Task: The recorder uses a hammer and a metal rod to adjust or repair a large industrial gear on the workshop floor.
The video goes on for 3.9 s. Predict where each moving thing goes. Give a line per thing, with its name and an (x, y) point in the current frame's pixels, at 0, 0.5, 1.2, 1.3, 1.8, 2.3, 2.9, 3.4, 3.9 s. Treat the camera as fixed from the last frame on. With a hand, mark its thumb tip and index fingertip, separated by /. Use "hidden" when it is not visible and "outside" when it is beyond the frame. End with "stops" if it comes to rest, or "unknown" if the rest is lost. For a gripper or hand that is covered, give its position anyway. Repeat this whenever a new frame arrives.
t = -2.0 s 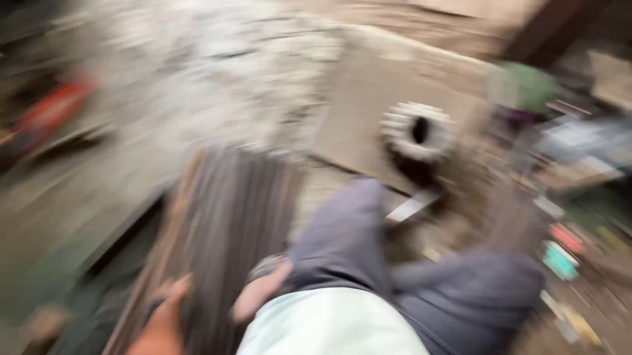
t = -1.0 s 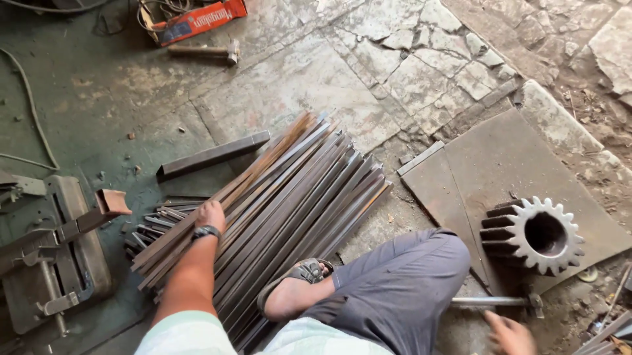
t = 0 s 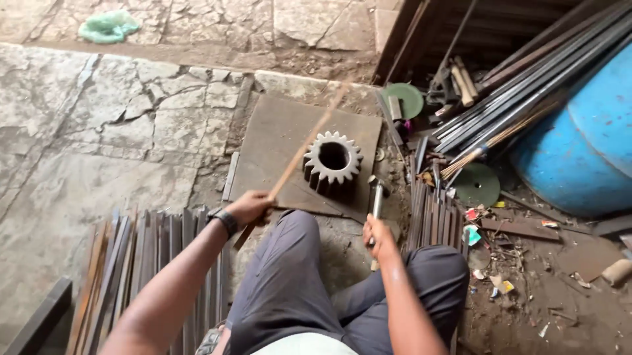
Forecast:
steel-handled hammer: (376, 215) (363, 188) (363, 195) (363, 195) (360, 187) (372, 165) (368, 177) (372, 190) (370, 183)
rusty flat metal strip: (291, 168) (352, 154) (358, 136) (357, 135) (336, 161) (318, 178) (320, 170) (364, 136) (347, 155)
left hand: (273, 201)/(274, 204) (345, 163)/(358, 170) (357, 149)/(367, 146) (357, 150)/(364, 147) (325, 187)/(328, 197) (277, 228)/(275, 237) (282, 225)/(279, 231) (358, 150)/(370, 150) (334, 185)/(340, 189)
right hand: (369, 213)/(369, 222) (359, 216)/(369, 202) (356, 218)/(367, 206) (355, 218)/(365, 206) (358, 221)/(363, 222) (369, 201)/(368, 213) (367, 203)/(373, 215) (366, 209)/(372, 222) (365, 212)/(368, 225)

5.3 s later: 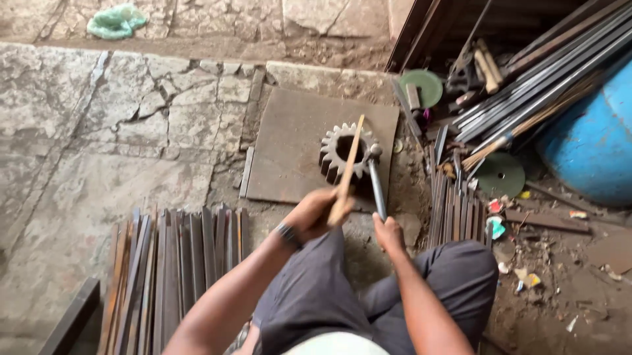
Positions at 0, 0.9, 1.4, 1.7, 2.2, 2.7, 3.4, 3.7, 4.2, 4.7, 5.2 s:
steel-handled hammer: (377, 188) (390, 173) (374, 174) (385, 188) (383, 200) (380, 195) (400, 166) (375, 168) (379, 187) (381, 206) (380, 207)
rusty flat metal strip: (350, 166) (316, 192) (305, 215) (328, 182) (380, 146) (374, 151) (303, 215) (303, 216) (333, 178) (377, 143) (379, 142)
left hand: (336, 188)/(346, 194) (270, 251)/(267, 255) (260, 272)/(258, 273) (287, 239)/(292, 247) (371, 156)/(387, 159) (368, 164)/(377, 165) (243, 285)/(237, 301) (244, 285)/(238, 301) (291, 238)/(290, 252) (379, 149)/(382, 156) (378, 144)/(384, 151)
right hand: (376, 212)/(382, 226) (388, 207)/(383, 220) (373, 197)/(376, 212) (381, 211)/(382, 227) (374, 211)/(381, 224) (371, 214)/(378, 226) (393, 199)/(389, 212) (376, 191)/(376, 206) (379, 208)/(381, 225) (375, 211)/(377, 231) (375, 213)/(376, 233)

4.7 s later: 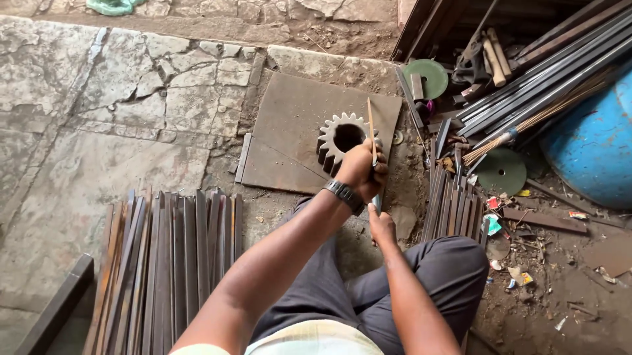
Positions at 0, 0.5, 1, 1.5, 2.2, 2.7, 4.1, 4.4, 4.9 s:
steel-handled hammer: (376, 197) (376, 198) (375, 196) (377, 182) (374, 161) (381, 184) (387, 168) (361, 166) (382, 180)
rusty flat metal strip: (372, 133) (375, 133) (370, 126) (345, 157) (346, 153) (381, 104) (352, 136) (358, 125) (365, 130)
left hand: (375, 140)/(377, 147) (373, 134)/(379, 142) (364, 131)/(389, 134) (315, 197)/(317, 211) (316, 190)/(312, 204) (371, 123)/(387, 129) (334, 175)/(328, 183) (335, 172)/(330, 180) (351, 176)/(356, 182)
right hand: (370, 203)/(371, 223) (370, 204)/(370, 225) (369, 203)/(370, 222) (375, 204)/(372, 221) (371, 185)/(374, 199) (377, 204)/(381, 219) (381, 200)/(378, 213) (364, 193)/(366, 207) (378, 203)/(380, 221)

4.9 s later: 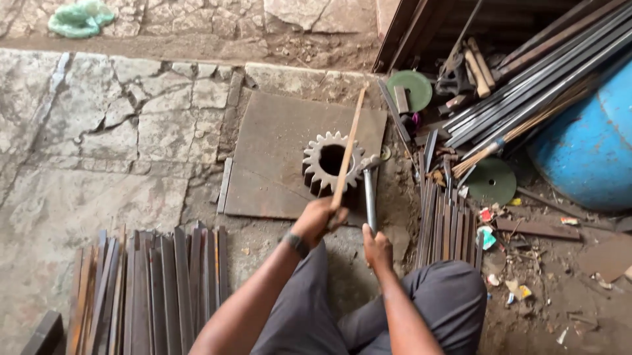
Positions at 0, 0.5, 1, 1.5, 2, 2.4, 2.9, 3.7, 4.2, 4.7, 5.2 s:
steel-handled hammer: (369, 199) (368, 199) (371, 196) (374, 181) (373, 198) (368, 202) (369, 199) (365, 187) (369, 205) (368, 207) (367, 201)
rusty flat metal strip: (349, 151) (373, 113) (349, 144) (344, 151) (347, 152) (376, 120) (338, 149) (328, 176) (368, 146) (371, 146) (345, 175)
left hand: (336, 201)/(341, 206) (365, 127)/(387, 131) (340, 174)/(342, 186) (314, 205)/(311, 214) (331, 206)/(334, 210) (368, 131)/(388, 137) (315, 190)/(317, 209) (299, 226)/(296, 237) (366, 160)/(383, 170) (367, 159)/(375, 157) (333, 205)/(338, 215)
right hand: (366, 225)/(369, 242) (364, 223)/(368, 239) (367, 221)/(368, 239) (367, 214)/(367, 225) (368, 228)/(371, 243) (364, 226)/(369, 243) (368, 227)/(368, 245) (365, 214)/(367, 230) (366, 224)/(372, 238) (363, 224)/(366, 239) (363, 228)/(364, 242)

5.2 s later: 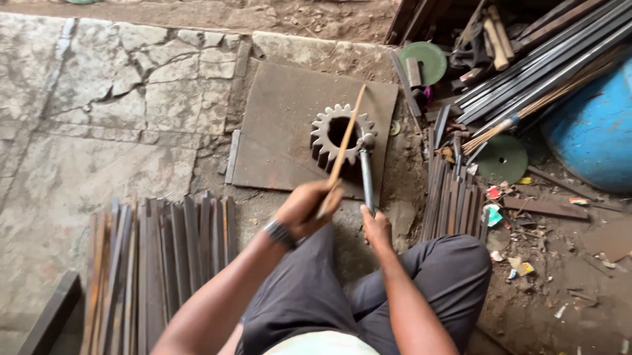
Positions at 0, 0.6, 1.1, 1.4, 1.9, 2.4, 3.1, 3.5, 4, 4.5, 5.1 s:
steel-handled hammer: (367, 179) (357, 170) (374, 177) (372, 172) (369, 179) (371, 172) (353, 165) (365, 149) (361, 210) (352, 207) (352, 207)
rusty flat metal strip: (343, 151) (337, 156) (349, 142) (380, 7) (289, 145) (255, 248) (255, 256) (252, 255) (265, 238) (469, 175) hidden
left hand: (331, 181)/(335, 190) (296, 209)/(295, 215) (334, 194)/(342, 184) (335, 163)/(329, 136) (249, 220)/(247, 235) (227, 289)/(224, 299) (223, 298)/(220, 306) (221, 300)/(216, 304) (229, 292)/(224, 296) (407, 271)/(403, 230) outside
right hand: (363, 206)/(364, 220) (357, 195)/(362, 209) (371, 200)/(375, 214) (370, 198)/(374, 212) (364, 201)/(368, 212) (370, 200)/(366, 218) (358, 190)/(359, 205) (361, 185)/(364, 197) (349, 219)/(352, 232) (462, 221)/(433, 198) (462, 314)/(464, 311)

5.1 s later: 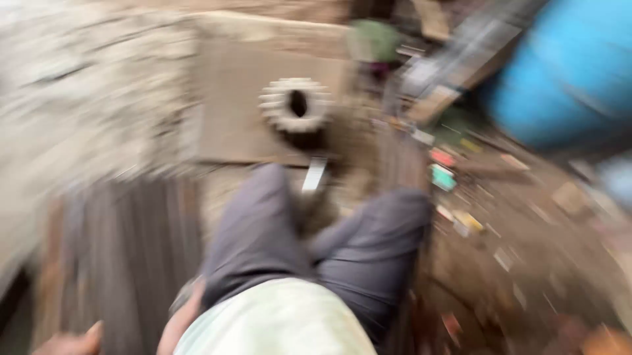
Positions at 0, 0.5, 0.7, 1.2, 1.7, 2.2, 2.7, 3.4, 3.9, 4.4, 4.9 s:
steel-handled hammer: (313, 177) (313, 177) (313, 177) (313, 177) (326, 182) (346, 175) (348, 176) (337, 183) (338, 185) (337, 185) (341, 172)
rusty flat metal strip: hidden hidden hidden hidden hidden hidden (93, 305) (105, 296) (246, 163) (283, 158) (292, 150)
left hand: (105, 351)/(108, 331) (125, 318)/(111, 330) (110, 333)/(82, 341) (95, 328)/(82, 333) (101, 317)/(90, 318) (96, 308)/(76, 309) (83, 322)/(70, 329) (105, 301)/(105, 313) (240, 161)/(246, 170) (256, 189)/(254, 201) (259, 181)/(255, 193)

